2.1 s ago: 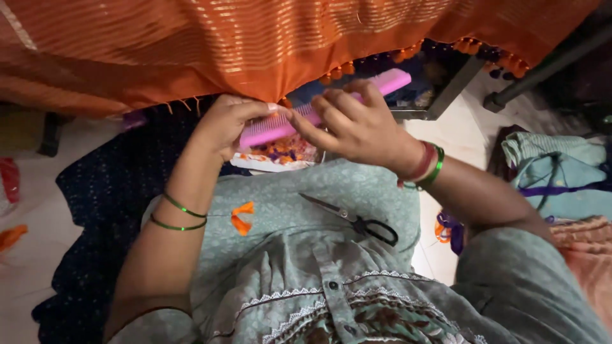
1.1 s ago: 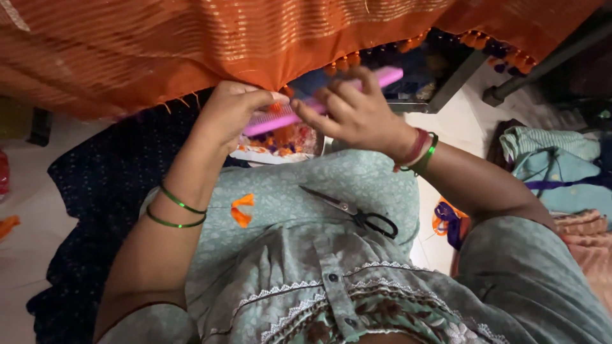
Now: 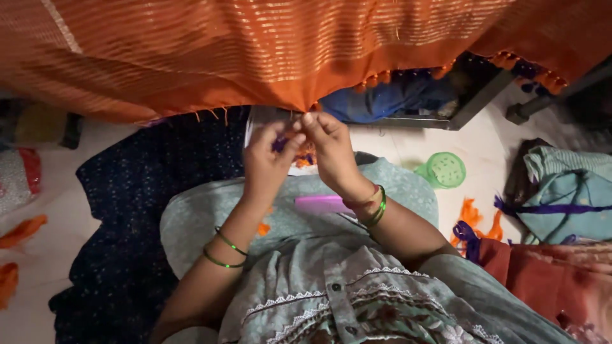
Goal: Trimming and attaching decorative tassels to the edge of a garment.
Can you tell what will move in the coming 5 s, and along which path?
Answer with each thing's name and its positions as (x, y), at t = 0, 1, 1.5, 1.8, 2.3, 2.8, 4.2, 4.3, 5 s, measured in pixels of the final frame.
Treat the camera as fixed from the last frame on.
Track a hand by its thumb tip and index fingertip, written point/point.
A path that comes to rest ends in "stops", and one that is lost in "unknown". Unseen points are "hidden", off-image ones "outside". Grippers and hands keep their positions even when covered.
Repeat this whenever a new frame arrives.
orange saree with gold stripes: (296, 53) (290, 57) (289, 54) (287, 53) (281, 52) (287, 51) (283, 55) (284, 57) (265, 73)
orange tassel thread bundle: (300, 136) (298, 140) (305, 130) (291, 131) (291, 132) (294, 135) (291, 142) (292, 143) (294, 148)
left hand: (298, 134)/(292, 125) (298, 121)/(293, 116) (294, 121)/(301, 121) (289, 119)/(293, 116) (289, 119)/(291, 115) (293, 119)/(298, 119) (290, 120)/(298, 123) (289, 127)/(296, 120) (285, 127)/(293, 120)
right hand: (305, 118)/(296, 129) (303, 122)/(296, 133) (313, 134)/(310, 138) (401, 26)/(396, 31) outside/(394, 5) (311, 124)/(306, 119) (327, 142)/(319, 128) (291, 166)/(271, 142) (290, 164)/(267, 134)

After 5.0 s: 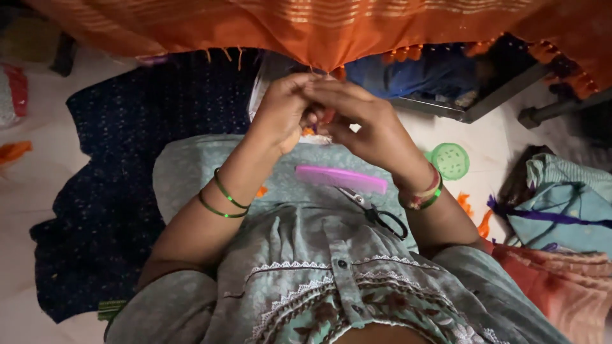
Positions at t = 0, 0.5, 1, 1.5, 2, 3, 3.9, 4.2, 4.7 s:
orange saree with gold stripes: (311, 24) (310, 19) (330, 16) (329, 3) (334, 2) (331, 10) (326, 9) (331, 10) outside
orange tassel thread bundle: (325, 115) hidden hidden hidden hidden hidden (313, 81) (315, 83) (320, 86)
left hand: (319, 90)/(330, 85) (323, 80)/(330, 86) (315, 90)/(316, 91) (313, 92)/(320, 85) (314, 80)/(315, 75) (311, 87)/(310, 81) (309, 85)/(309, 83) (307, 87)/(306, 80) (312, 90)/(312, 87)
right hand: (323, 130)/(309, 92) (320, 134)/(330, 97) (353, 108)/(345, 96) (312, 90)/(306, 68) (316, 67)/(319, 54) (320, 91)/(316, 78) (339, 99)/(331, 85) (331, 103)/(321, 90) (316, 72)/(317, 50)

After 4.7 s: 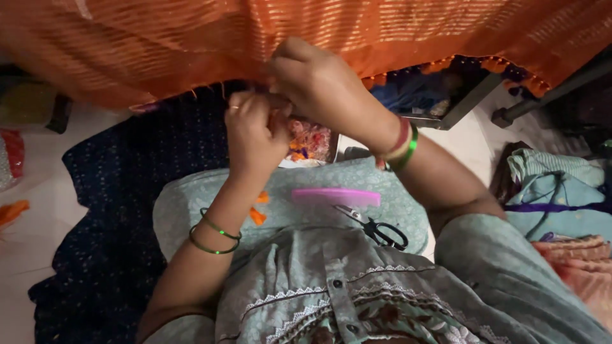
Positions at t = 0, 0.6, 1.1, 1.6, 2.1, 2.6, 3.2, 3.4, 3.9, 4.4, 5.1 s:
orange saree with gold stripes: (292, 31) (296, 39) (285, 54) (293, 38) (291, 38) (294, 39) (292, 41) (292, 41) (287, 51) (286, 49) (285, 40)
left hand: (282, 113)/(280, 110) (294, 117)/(287, 114) (288, 106)/(285, 114) (288, 111)/(283, 109) (296, 118)/(293, 115) (295, 118)/(293, 110) (287, 113)/(283, 105) (290, 116)/(289, 111) (302, 127)/(300, 120) (280, 106)/(287, 92) (275, 95)/(270, 99)
right hand: (280, 97)/(277, 78) (300, 105)/(297, 106) (302, 106)/(298, 107) (299, 105)/(298, 105) (300, 106)/(304, 102) (308, 114)/(300, 103) (299, 112)/(296, 100) (302, 115)/(302, 105) (306, 106)/(309, 107) (310, 102)/(312, 100) (315, 105)/(298, 94)

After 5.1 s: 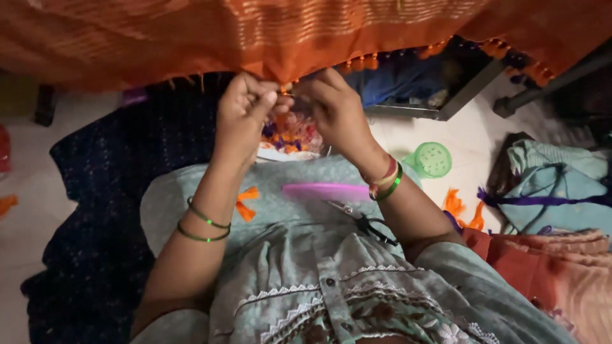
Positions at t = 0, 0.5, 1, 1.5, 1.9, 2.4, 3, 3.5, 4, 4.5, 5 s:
black-handled scissors: (357, 217) (357, 217) (357, 217) (357, 217) (357, 217) (357, 217) (357, 217) (349, 180) (383, 219) (329, 138) (360, 134)
orange saree with gold stripes: (285, 34) (291, 34) (289, 34) (294, 35) (294, 35) (294, 35) (285, 48) (362, 39) (459, 26) stops
orange tassel thread bundle: (284, 105) (296, 96) (286, 117) (294, 121) (295, 121) (298, 114) (295, 93) (282, 90) (269, 88) (265, 67) (271, 81)
left hand: (274, 91)/(269, 95) (299, 108)/(297, 104) (278, 105)/(277, 102) (297, 104)/(293, 101) (300, 109)/(296, 105) (287, 94)/(276, 97) (292, 104)/(291, 99) (243, 55)/(239, 68) (253, 62)/(252, 65) (249, 82)/(242, 88) (263, 58)/(267, 55)
right hand: (314, 102)/(297, 90) (311, 101)/(307, 91) (295, 109)/(285, 97) (310, 110)/(307, 95) (313, 113)/(315, 89) (329, 95)/(329, 92) (304, 121)/(302, 118) (364, 196)/(358, 182) (410, 239)/(395, 221) (351, 169)/(359, 168) (379, 164)/(381, 157)

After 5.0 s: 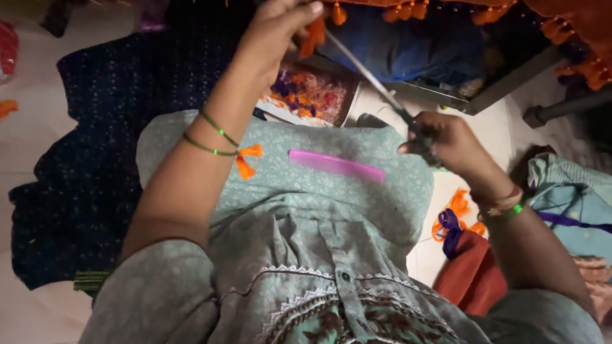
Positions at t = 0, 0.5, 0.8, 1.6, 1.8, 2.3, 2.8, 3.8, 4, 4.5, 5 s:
pink comb: (337, 165) (337, 165) (337, 165) (337, 165) (339, 163) (360, 166) stops
black-handled scissors: (404, 115) (411, 81) (391, 55) (372, 196) (377, 201) stops
orange saree with gold stripes: (564, 17) (564, 17) (564, 17) (564, 17) (564, 17) (564, 17) (564, 17) (564, 17) (564, 17) outside outside
orange tassel thread bundle: (314, 35) (319, 50) (319, 51) (306, 63) (326, 85) (326, 92) (356, 93) (360, 112) (417, 105) (377, 117) (353, 87)
thin metal needle: hidden hidden hidden hidden hidden (344, 148) hidden hidden hidden hidden (344, 66)
left hand: (310, 5)/(315, 3) (327, 30)/(331, 34) (322, 34)/(326, 36) (307, 45)/(316, 48) (324, 62)/(334, 65) (316, 65)/(328, 68) (336, 116)/(327, 110) (334, 130)/(330, 126) (322, 102)/(319, 86) (307, 0)/(309, 23) (332, 53)/(331, 49)
right hand: (408, 150)/(412, 143) (409, 127)/(429, 103) (398, 98)/(420, 70) (390, 205)/(373, 189) (369, 182)/(354, 167) (348, 128)/(343, 127) (362, 111)/(364, 103) (416, 84)/(416, 85) (461, 77)/(460, 79) (402, 87)/(405, 88) (361, 73)/(364, 71)

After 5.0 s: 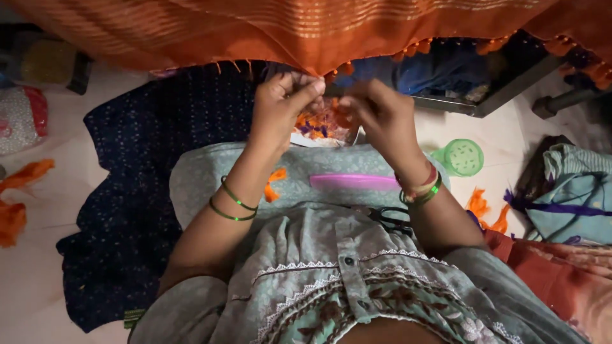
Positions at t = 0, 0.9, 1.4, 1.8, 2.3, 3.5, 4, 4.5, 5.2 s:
orange saree with gold stripes: (314, 31) (315, 35) (314, 35) (313, 32) (338, 8) (336, 23) (328, 30) (323, 34) (319, 38)
orange tassel thread bundle: (341, 113) (336, 95) (335, 99) (333, 99) (331, 102) (331, 121) (337, 90) (374, 59) (333, 100)
thin metal needle: (331, 96) hidden hidden hidden hidden hidden (370, 55) (436, 19) hidden
left hand: (319, 86)/(319, 82) (321, 94)/(322, 96) (320, 94)/(321, 96) (321, 95)/(321, 94) (317, 94)/(306, 94) (340, 90)/(341, 85) (336, 83)/(337, 78) (331, 85)/(342, 91) (325, 94)/(331, 91)
right hand: (347, 100)/(349, 97) (348, 87)/(339, 77) (343, 86)/(336, 77) (338, 88)/(334, 80) (345, 87)/(343, 80) (369, 69)/(378, 64) (391, 40)/(401, 40) (466, 7)/(469, 16) (359, 94)/(344, 77)

